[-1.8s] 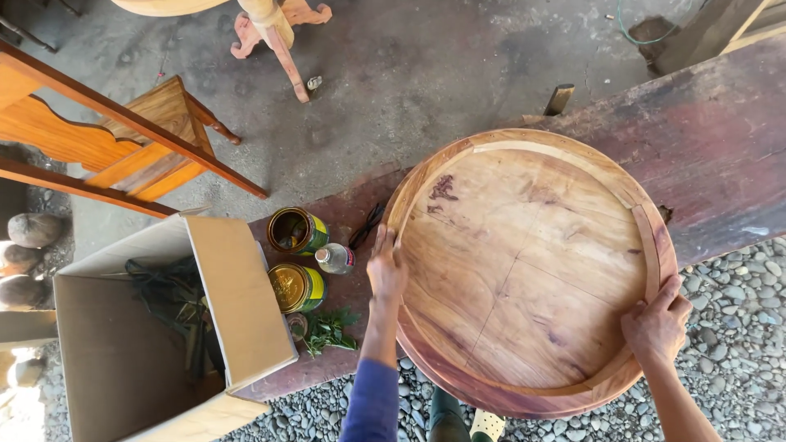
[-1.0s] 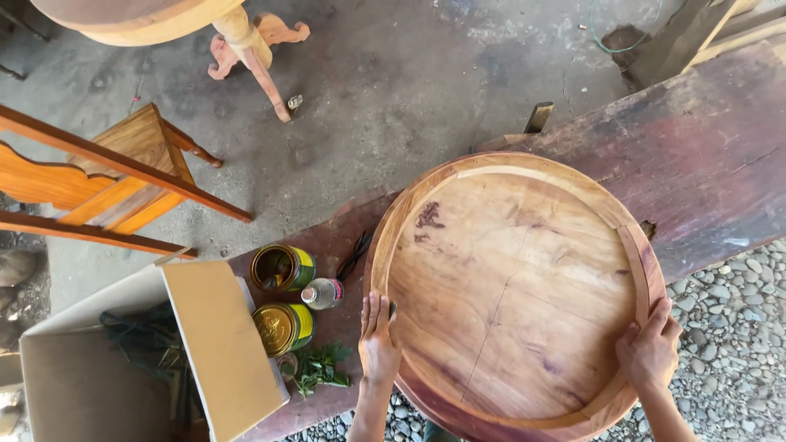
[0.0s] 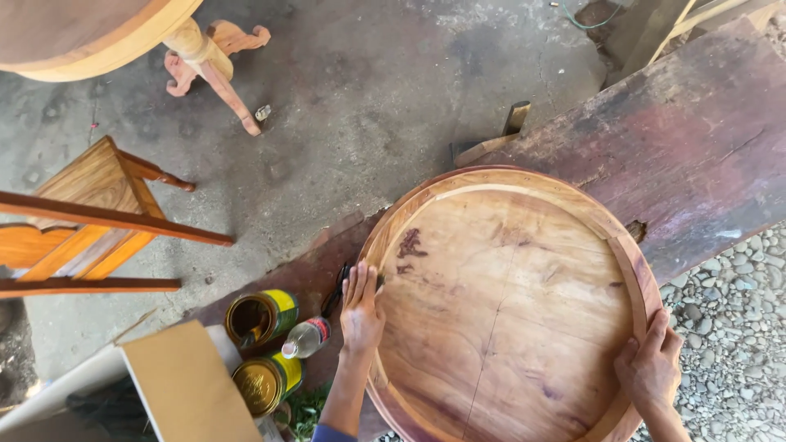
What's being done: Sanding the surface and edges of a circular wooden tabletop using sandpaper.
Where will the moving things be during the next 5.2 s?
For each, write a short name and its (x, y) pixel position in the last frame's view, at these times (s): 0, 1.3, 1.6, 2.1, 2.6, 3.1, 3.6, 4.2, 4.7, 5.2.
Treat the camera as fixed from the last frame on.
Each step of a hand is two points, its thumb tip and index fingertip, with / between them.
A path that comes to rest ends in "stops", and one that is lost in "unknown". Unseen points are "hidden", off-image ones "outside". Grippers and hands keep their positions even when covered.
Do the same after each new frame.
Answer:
small folded sandpaper: (378, 281) (502, 197) (451, 193) (473, 189) hidden hidden hidden (586, 200) (550, 170) (556, 188)
left hand: (372, 295)/(370, 268) (498, 205)/(491, 179) (455, 197)/(444, 183) (479, 190)/(469, 175) (487, 185)/(469, 168) (559, 192)/(542, 173) (578, 195)/(558, 174) (593, 208)/(571, 193) (554, 175)/(532, 165) (564, 188)/(549, 186)
right hand: (630, 341)/(668, 310) (624, 306)/(656, 300) (626, 304)/(658, 298) (624, 304)/(657, 298) (628, 307)/(659, 297) (646, 313)/(670, 273) (643, 316)/(665, 274) (660, 291)/(644, 250) (675, 169)/(667, 148) (653, 110)/(639, 85)

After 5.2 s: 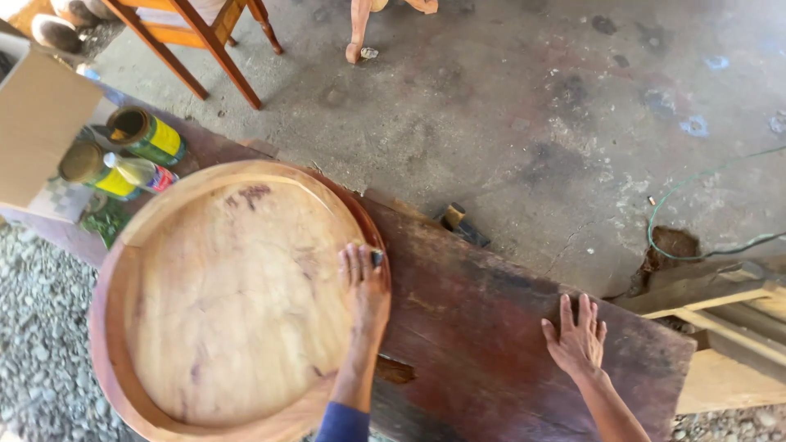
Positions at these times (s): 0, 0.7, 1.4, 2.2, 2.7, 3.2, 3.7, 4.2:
small folded sandpaper: (376, 258) (369, 282) (376, 274) (376, 207) (386, 185) (398, 172) (393, 177) (328, 139)
left hand: (380, 265)/(374, 251) (378, 291)/(350, 274) (389, 278)/(363, 271) (389, 200)/(367, 212) (399, 174)/(377, 185) (412, 161)/(392, 176) (404, 169)/(380, 177) (330, 119)/(322, 144)
right hand: (546, 319)/(567, 293) (575, 293)/(586, 275) (578, 292)/(586, 271) (556, 269)/(561, 255) (564, 216)/(560, 218) (485, 87)/(488, 94) (344, 111)/(346, 125) (296, 135)/(286, 150)

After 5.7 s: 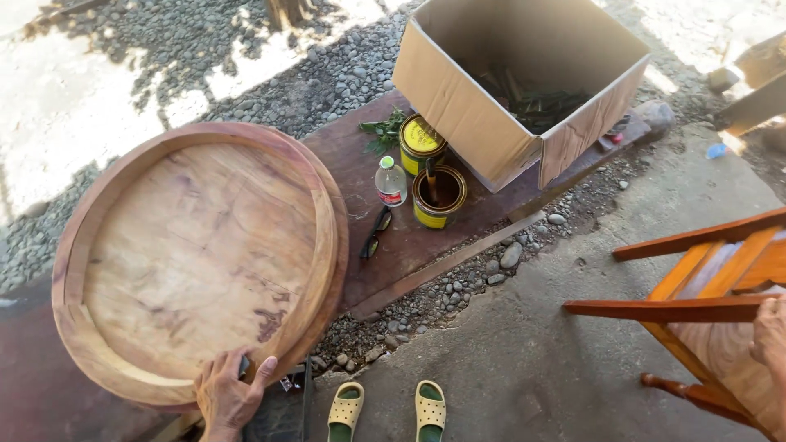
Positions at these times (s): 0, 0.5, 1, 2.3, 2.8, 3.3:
small folded sandpaper: (243, 365) (304, 322) (318, 311) (308, 360) (302, 370) (316, 434)
varnished wooden chair: (725, 307) hidden hidden (658, 349) (583, 357) (544, 435)
left hand: (274, 357)/(253, 348) (314, 316)/(296, 299) (332, 319)/(313, 293) (303, 368)/(303, 340) (297, 381)/(297, 353) (323, 425)/(324, 411)

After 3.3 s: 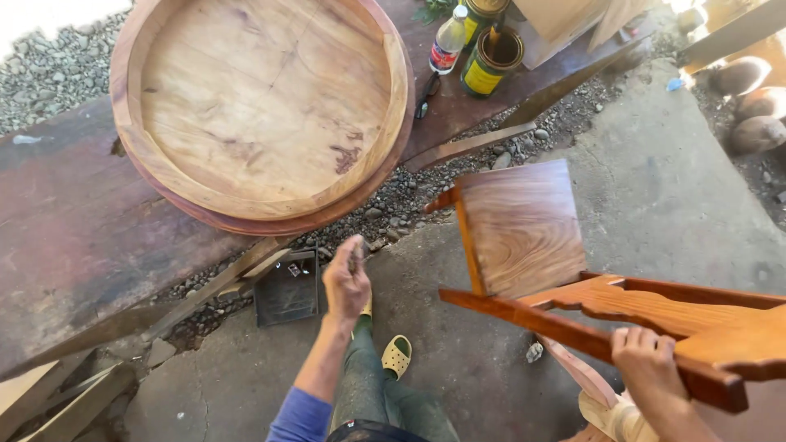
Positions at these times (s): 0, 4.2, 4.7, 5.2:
small folded sandpaper: (355, 258) hidden (194, 307) hidden
right hand: (637, 346)/(638, 338) (313, 270)/(321, 240) (299, 284)/(307, 244) (287, 278)/(295, 251)

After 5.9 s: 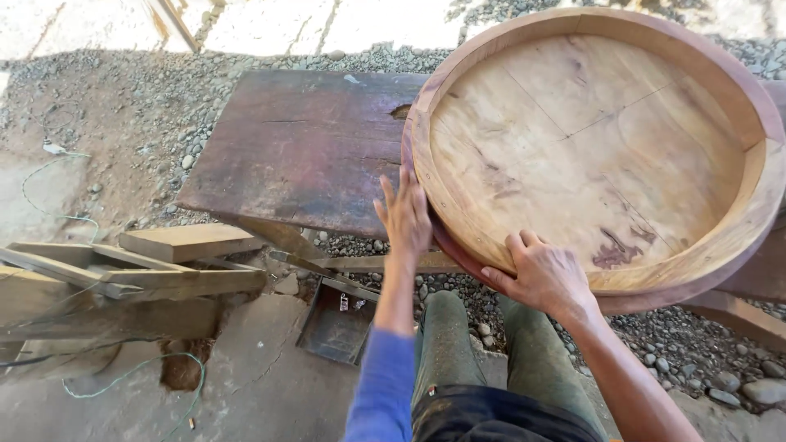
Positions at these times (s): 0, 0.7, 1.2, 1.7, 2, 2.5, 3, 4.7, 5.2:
left hand: (421, 198)/(411, 178) (454, 251)/(437, 222) (459, 235)/(444, 212) (423, 168)/(415, 148) (418, 164)/(413, 142) (435, 205)/(429, 183) (440, 194)/(441, 179) (480, 222)/(470, 201) (482, 196)/(473, 176)
right hand: (483, 273)/(516, 254) (484, 265)/(509, 253) (481, 262)/(502, 248) stops

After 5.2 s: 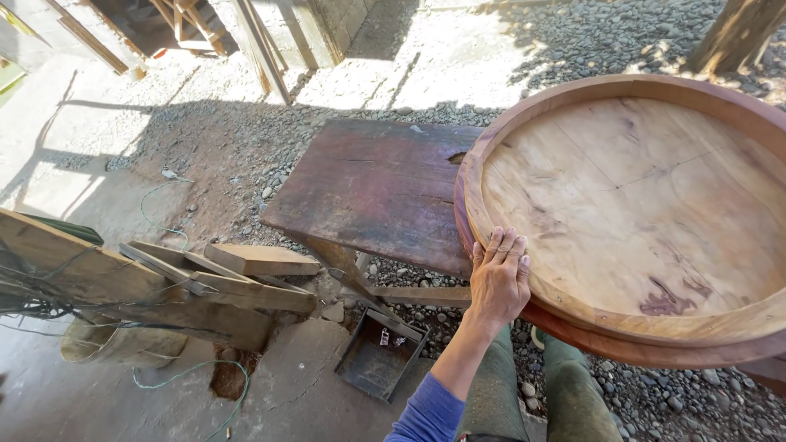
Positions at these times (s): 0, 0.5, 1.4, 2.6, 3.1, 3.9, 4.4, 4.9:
round wooden tabletop: (640, 215) (640, 215) (640, 215) (640, 215) (640, 215) (640, 215) (600, 233) (594, 249)
left hand: (525, 261)/(520, 240) (464, 251)/(460, 234) (473, 188)/(476, 175) (466, 192)/(470, 182) (472, 205)/(471, 193) (492, 246)/(501, 238) (483, 220)/(476, 230) (483, 281)/(486, 283)

